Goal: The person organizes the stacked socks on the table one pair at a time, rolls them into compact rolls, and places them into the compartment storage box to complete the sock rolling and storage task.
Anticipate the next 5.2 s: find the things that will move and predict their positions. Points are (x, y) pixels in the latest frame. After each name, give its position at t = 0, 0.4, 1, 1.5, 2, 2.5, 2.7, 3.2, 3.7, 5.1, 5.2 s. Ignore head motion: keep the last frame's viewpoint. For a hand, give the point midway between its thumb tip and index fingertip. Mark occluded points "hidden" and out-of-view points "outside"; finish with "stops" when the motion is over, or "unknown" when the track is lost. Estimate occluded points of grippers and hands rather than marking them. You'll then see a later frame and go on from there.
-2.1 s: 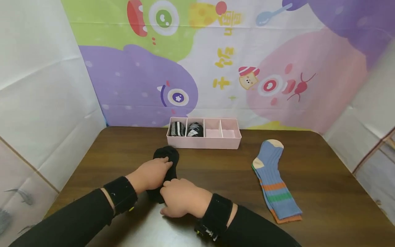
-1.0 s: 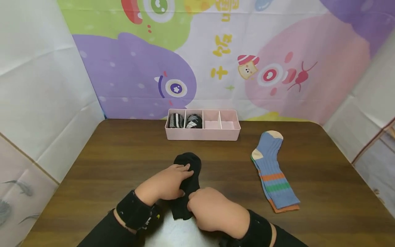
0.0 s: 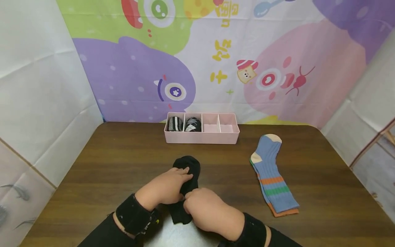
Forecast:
plain black socks: (187, 187) (187, 186) (190, 185) (190, 178) (191, 178) (191, 177) (191, 177) (192, 178) (191, 178) (188, 173) (189, 172)
left hand: (188, 183) (189, 182) (191, 183) (183, 202) (183, 210) (185, 207) (184, 205) (183, 202) (183, 203) (184, 190) (185, 191)
right hand: (188, 211) (186, 209) (187, 207) (193, 206) (187, 210) (183, 207) (187, 206) (193, 206) (195, 200) unknown

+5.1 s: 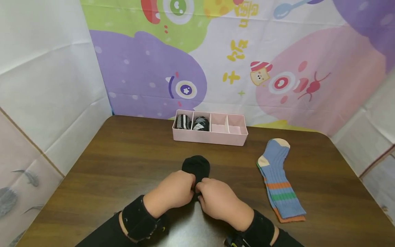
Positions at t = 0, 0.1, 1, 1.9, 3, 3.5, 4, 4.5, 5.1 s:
plain black socks: (196, 173) (197, 172) (196, 172) (196, 173) (198, 176) (197, 178) (198, 178) (198, 179) (199, 184)

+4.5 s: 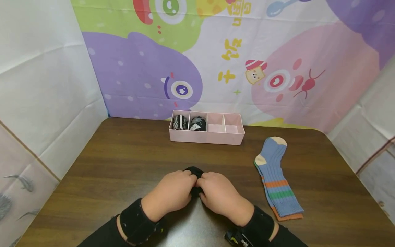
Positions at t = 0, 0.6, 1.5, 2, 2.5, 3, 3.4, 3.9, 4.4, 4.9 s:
plain black socks: (196, 180) (196, 184) (194, 183) (195, 188) (195, 188) (194, 187) (196, 186) (193, 182) (192, 182) (194, 186)
left hand: (190, 185) (191, 184) (189, 180) (188, 187) (189, 183) (186, 181) (188, 182) (186, 176) (184, 173) (187, 181)
right hand: (197, 188) (196, 185) (195, 186) (195, 185) (195, 190) (195, 187) (196, 181) stops

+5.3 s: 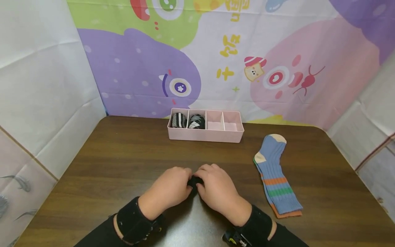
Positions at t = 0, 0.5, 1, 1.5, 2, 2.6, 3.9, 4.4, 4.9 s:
plain black socks: (194, 183) (199, 187) (204, 189) (204, 190) (203, 190) (203, 190) (203, 189) (202, 182) (214, 134)
left hand: (189, 182) (193, 192) (198, 196) (199, 193) (192, 177) (175, 125) (173, 116) stops
right hand: (193, 178) (195, 186) (199, 187) (199, 190) (199, 189) (199, 189) (199, 188) (201, 181) (209, 134)

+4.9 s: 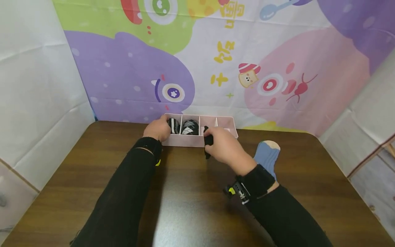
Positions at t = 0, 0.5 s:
plain black socks: (208, 141) (207, 128)
right hand: (203, 140) (204, 125)

